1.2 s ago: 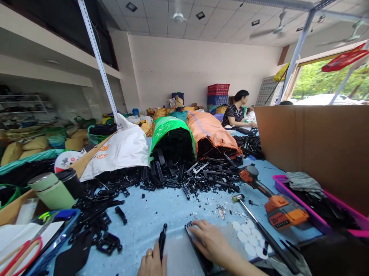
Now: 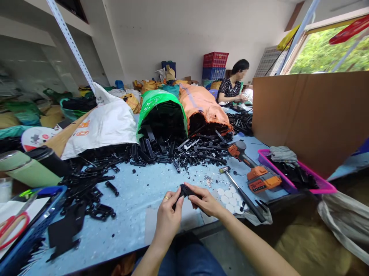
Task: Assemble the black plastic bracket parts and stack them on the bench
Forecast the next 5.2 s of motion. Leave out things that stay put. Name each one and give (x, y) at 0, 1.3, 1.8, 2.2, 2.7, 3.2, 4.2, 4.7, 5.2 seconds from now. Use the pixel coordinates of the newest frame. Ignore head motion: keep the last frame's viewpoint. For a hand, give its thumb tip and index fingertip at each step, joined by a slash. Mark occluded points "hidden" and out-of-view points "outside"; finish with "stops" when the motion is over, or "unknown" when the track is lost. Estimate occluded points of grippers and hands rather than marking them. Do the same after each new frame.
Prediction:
black plastic bracket channel: (190, 192) (174, 205) (170, 210) (171, 211) (183, 202) (183, 202) (181, 206) (180, 208) (165, 187)
short black plastic link: (178, 199) hidden hidden hidden (178, 213) (178, 213) hidden hidden hidden
long black plastic bracket arm: hidden (181, 118) (196, 212) (196, 206) (204, 205) (207, 203) (200, 207) (198, 210) (168, 191)
left hand: (183, 197)/(183, 187) (164, 208)/(173, 199) (186, 212)/(185, 201) (190, 218)/(185, 206) (191, 167)/(191, 165) (166, 192)/(169, 189) (189, 213)/(190, 200) (184, 211)/(181, 208) (166, 193)/(162, 179)
right hand: (189, 199)/(183, 185) (185, 127)/(186, 123) (197, 218)/(199, 211) (197, 212)/(199, 207) (206, 206)/(206, 201) (208, 162)/(206, 163) (196, 200)/(193, 202) (199, 214)/(207, 206) (160, 168)/(156, 167)

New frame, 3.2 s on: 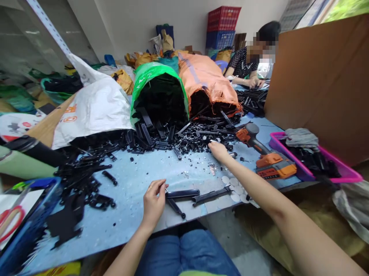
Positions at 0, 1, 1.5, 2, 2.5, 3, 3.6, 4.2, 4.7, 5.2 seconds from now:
black plastic bracket channel: (183, 194) (182, 198) (181, 201) (164, 179) (153, 164) stops
long black plastic bracket arm: (212, 196) (204, 199) (201, 202) (167, 184) (155, 168) stops
black plastic bracket channel: hidden hidden hidden hidden (163, 141) (180, 196) (191, 201) (195, 189) (200, 194) (183, 194)
short black plastic link: hidden hidden hidden hidden hidden (117, 174) (166, 202) (179, 201) (182, 190) hidden
left hand: (165, 184)/(168, 181) (191, 205)/(192, 192) (185, 206)/(182, 200) (164, 188)/(160, 171) (107, 166)/(104, 166) (115, 172)/(116, 167) (169, 192)/(173, 192) (184, 204)/(182, 188) (178, 194)/(180, 179) (169, 201)/(168, 183)
right hand: (212, 148)/(210, 149) (198, 193)/(195, 194) (202, 209)/(211, 199) (158, 158)/(153, 157) (165, 146)/(162, 142) (182, 201)/(177, 187) (183, 184)/(181, 186) (193, 194)/(185, 179) (195, 184)/(187, 172) (180, 190)/(173, 177)

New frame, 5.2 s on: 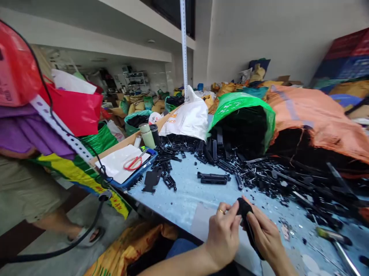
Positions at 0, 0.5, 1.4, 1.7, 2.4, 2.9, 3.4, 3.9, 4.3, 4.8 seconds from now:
black plastic bracket channel: (249, 222) (229, 207) (218, 210) (216, 213) (215, 213) (226, 212) (226, 212) (224, 213) (225, 216) (215, 215)
long black plastic bracket arm: hidden hidden hidden (248, 210) (242, 233) (252, 234) (261, 241) stops
left hand: (235, 216)/(238, 200) (222, 202)/(228, 191) (222, 213)/(225, 209) (229, 221)/(230, 213) (237, 233)/(236, 217) (213, 173)/(212, 169) (207, 189)/(206, 189) (215, 203)/(212, 205) (213, 203)/(212, 201) (213, 242)/(208, 219)
right hand: (245, 216)/(241, 199) (230, 209)/(231, 190) (252, 157)/(248, 158) (251, 211)/(255, 209) (248, 233)/(246, 227) (252, 238)/(251, 232) (274, 196)/(273, 191) (272, 198)/(273, 195) (266, 204)/(266, 201) unknown

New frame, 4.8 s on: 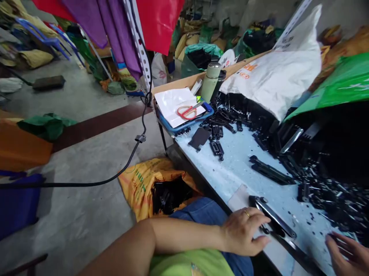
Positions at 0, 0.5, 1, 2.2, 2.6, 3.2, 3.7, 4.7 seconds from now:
black plastic bracket channel: (274, 218) (272, 217) (271, 214) (272, 225) (270, 195) (268, 163) stops
long black plastic bracket arm: (300, 257) (300, 257) (300, 257) (288, 253) hidden hidden hidden hidden
black plastic bracket channel: hidden hidden hidden hidden hidden (301, 150) (279, 233) (295, 223)
short black plastic link: hidden hidden hidden hidden hidden hidden (259, 175) (298, 222)
left hand: (271, 245)/(271, 221) (267, 206)/(271, 201) (267, 207)/(270, 201) (298, 247)/(279, 226) unknown

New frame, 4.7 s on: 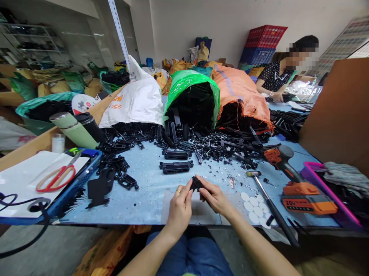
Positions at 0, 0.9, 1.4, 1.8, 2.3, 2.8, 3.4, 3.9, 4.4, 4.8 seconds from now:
black plastic bracket channel: (199, 186) (190, 196) (184, 201) (183, 201) (189, 196) (199, 198) (195, 196) (195, 197) (195, 196) (199, 198)
short black plastic link: (189, 190) (185, 217) hidden hidden hidden (190, 208) (190, 208) (190, 208) (190, 208) hidden
long black plastic bracket arm: hidden (243, 148) (211, 209) (209, 207) (215, 204) (219, 206) stops
left hand: (191, 192)/(194, 180) (192, 198)/(195, 191) (206, 211)/(205, 196) (208, 215)/(202, 197) (215, 197)/(210, 184) (212, 158)/(214, 158) (183, 190)/(182, 190) (182, 188)/(182, 189) (187, 191)/(183, 191) (203, 208)/(203, 191)
right hand: (201, 190)/(196, 176) (239, 154)/(238, 151) (212, 215)/(215, 210) (210, 211)/(214, 207) (216, 209)/(218, 204) (255, 168)/(255, 166) (225, 188)/(219, 184) (217, 194)/(215, 195) (214, 195)/(212, 197) (217, 212)/(212, 196)

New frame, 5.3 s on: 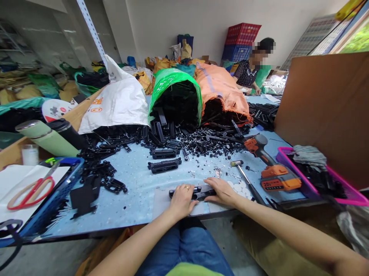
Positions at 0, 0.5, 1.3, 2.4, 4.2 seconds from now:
black plastic bracket channel: (185, 192) (187, 192) (187, 189) (164, 177) (159, 172)
long black plastic bracket arm: (206, 193) (211, 194) (210, 192) (172, 179) (160, 177)
small hammer with black grip: (253, 189) (253, 190) (249, 180) (244, 182) hidden
left hand: (198, 202)/(195, 188) (189, 199)/(192, 188) (188, 200)/(191, 188) (177, 181)/(171, 172) outside
right hand: (206, 200)/(203, 183) (228, 181)/(229, 174) (242, 182)/(245, 185) (205, 162)/(210, 155) outside/(115, 274)

